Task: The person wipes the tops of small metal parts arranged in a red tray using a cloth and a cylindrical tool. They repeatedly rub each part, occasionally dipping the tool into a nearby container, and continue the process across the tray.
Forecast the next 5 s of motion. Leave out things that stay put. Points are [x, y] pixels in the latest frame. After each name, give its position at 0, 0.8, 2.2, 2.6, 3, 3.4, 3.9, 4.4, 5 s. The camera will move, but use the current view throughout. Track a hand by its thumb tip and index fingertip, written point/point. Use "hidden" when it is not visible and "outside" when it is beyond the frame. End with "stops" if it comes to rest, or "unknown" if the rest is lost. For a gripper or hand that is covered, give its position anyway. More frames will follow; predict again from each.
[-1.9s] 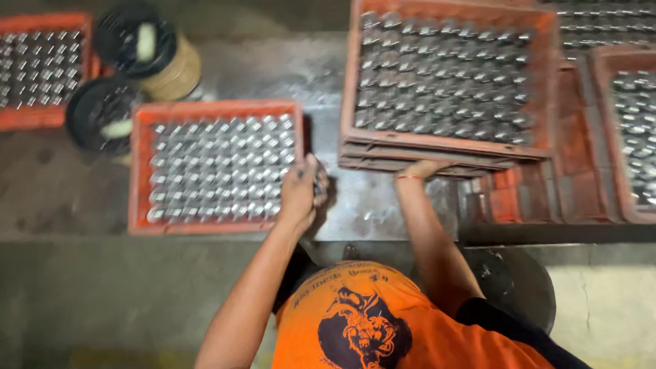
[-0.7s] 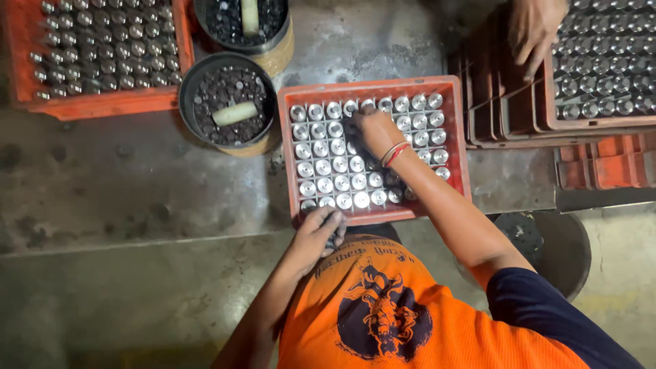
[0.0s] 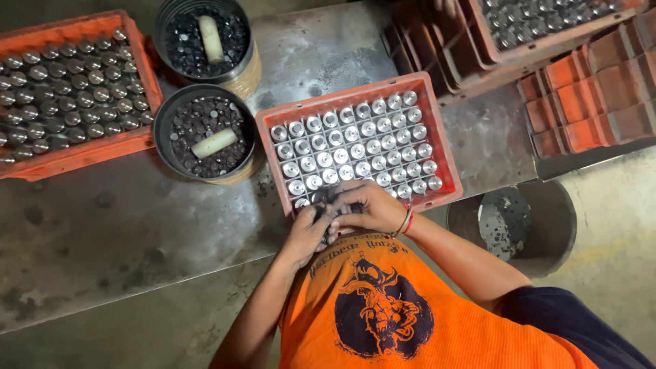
handful of small black discs: [327, 217] [330, 218] [333, 219] [341, 212] [336, 217] [337, 224] [333, 221] [343, 209] [343, 224]
left hand: [330, 203]/[335, 219] [339, 206]/[335, 201] [346, 206]/[346, 211] [342, 202]/[344, 206] [345, 201]/[345, 213] [336, 222]/[344, 222] [345, 211]/[347, 215] [344, 194]/[350, 206] [350, 212]/[357, 215]
right hand: [336, 226]/[330, 213] [352, 128]/[353, 118] [382, 99]/[387, 96] [349, 216]/[342, 193] [371, 163]/[370, 157] [397, 100]/[395, 92] [381, 126]/[390, 118] [362, 198]/[360, 190] [425, 97]/[431, 87]

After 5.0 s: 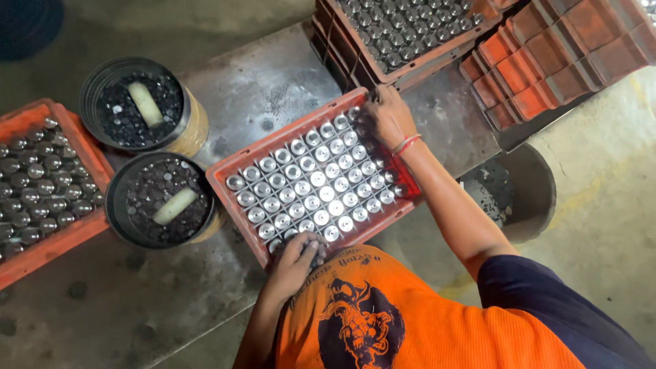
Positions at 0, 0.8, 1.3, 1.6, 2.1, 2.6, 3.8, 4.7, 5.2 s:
left hand: [318, 242]/[326, 242] [303, 228]/[310, 232] [297, 226]/[310, 220] [307, 239]/[319, 238] [314, 232]/[323, 235] [318, 235]/[318, 234] [321, 235]/[316, 206] [317, 253]/[321, 248] [309, 249]/[316, 243]
right hand: [361, 113]/[363, 103] [322, 204]/[318, 189] [320, 196]/[317, 186] [323, 154]/[319, 147] [313, 154]/[321, 143] [330, 225]/[320, 214] [325, 244]/[316, 236] [352, 134]/[357, 129] [358, 135]/[350, 121]

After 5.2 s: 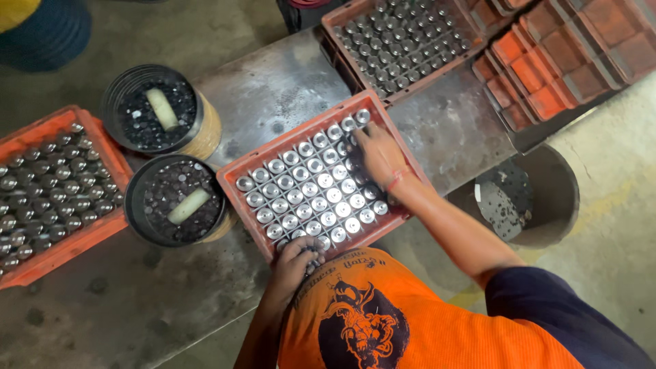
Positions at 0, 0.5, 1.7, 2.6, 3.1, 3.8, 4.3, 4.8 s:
handful of small black discs: [312, 259] [314, 254] [322, 257] [331, 269] [369, 312] [341, 308] [312, 274] [303, 269]
left hand: [314, 253]/[320, 248] [314, 239]/[321, 230] [324, 244]/[331, 239] [331, 253]/[329, 247] [367, 297]/[373, 300] [331, 285]/[343, 292] [309, 255]/[322, 267] [300, 255]/[308, 254]
right hand: [361, 141]/[353, 127] [323, 258]/[316, 242] [377, 136]/[372, 127] [341, 254]/[335, 254] [284, 228]/[281, 220] [260, 216]/[263, 215] [316, 278]/[302, 268] [285, 213]/[285, 208]

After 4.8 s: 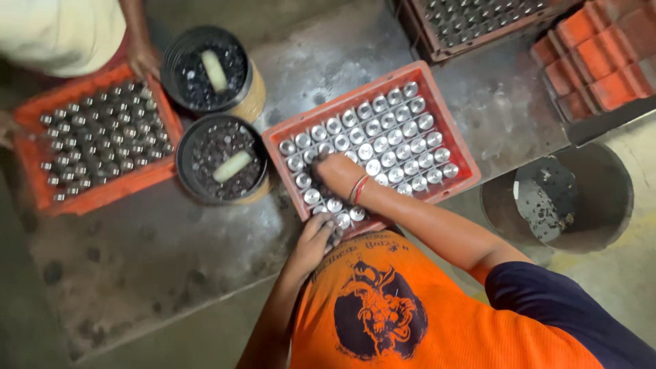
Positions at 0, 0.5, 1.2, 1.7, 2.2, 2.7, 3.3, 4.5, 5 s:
handful of small black discs: [333, 236] [324, 225] [335, 243] [336, 242] [351, 235] [358, 240] [358, 228] [356, 229] [359, 220]
left hand: [332, 222]/[339, 223] [318, 209]/[326, 210] [337, 228]/[343, 230] [336, 231]/[339, 227] [349, 225]/[336, 197] [362, 225]/[365, 217] [361, 224]/[364, 218] [358, 228]/[365, 223] [355, 216]/[358, 210]
right hand: [321, 180]/[322, 175] [330, 220]/[325, 209] [339, 166]/[334, 158] [338, 168]/[338, 164] [362, 221]/[348, 217] [361, 192]/[358, 186] [355, 153]/[353, 150] [384, 152]/[373, 146] [373, 222]/[362, 205]

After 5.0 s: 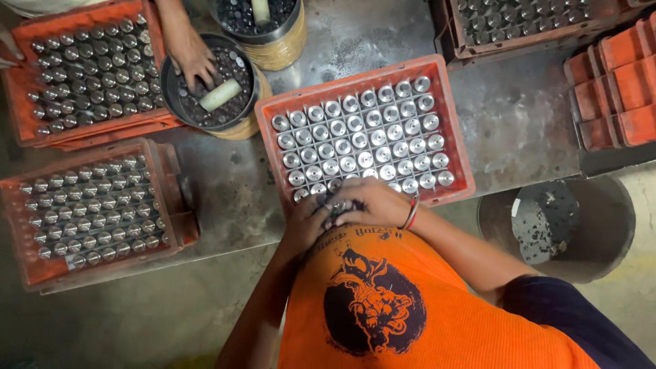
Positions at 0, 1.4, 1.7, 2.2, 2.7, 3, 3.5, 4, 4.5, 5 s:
handful of small black discs: [333, 212] [326, 216] [327, 216] [324, 215] [330, 213] [328, 226] [338, 216] [334, 214] [334, 217] [329, 215]
left hand: [330, 207]/[334, 201] [334, 206]/[342, 213] [337, 209]/[343, 213] [336, 210]/[340, 208] [342, 218]/[334, 206] [330, 225]/[339, 223] [347, 211]/[355, 213] [339, 203]/[338, 188] [336, 215]/[347, 215] [331, 223]/[340, 220]
right hand: [340, 218]/[333, 199] [378, 140]/[383, 135] [374, 118]/[375, 113] [380, 128]/[374, 105] [348, 218]/[338, 211] [397, 134]/[394, 123] [397, 129]/[397, 124] [343, 206]/[340, 202] [416, 135]/[418, 121] [418, 124]/[414, 118]

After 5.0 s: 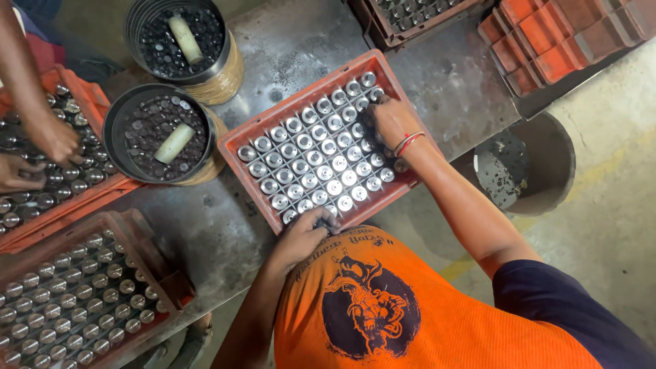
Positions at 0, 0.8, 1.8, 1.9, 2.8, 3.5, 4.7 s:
handful of small black discs: [323, 224] [321, 213] [324, 225] [324, 225] [331, 220] [363, 234] [396, 239]
left hand: [327, 232]/[335, 226] [322, 202]/[329, 206] [327, 221]/[338, 219] [326, 222]/[337, 219] [334, 209]/[339, 214] [359, 229]/[367, 224] [395, 239]/[398, 231]
right hand: [377, 116]/[372, 112] [326, 220]/[316, 193] [389, 114]/[385, 107] [390, 114]/[385, 109] [345, 223]/[339, 199] [364, 157]/[351, 153] [356, 167]/[352, 159]

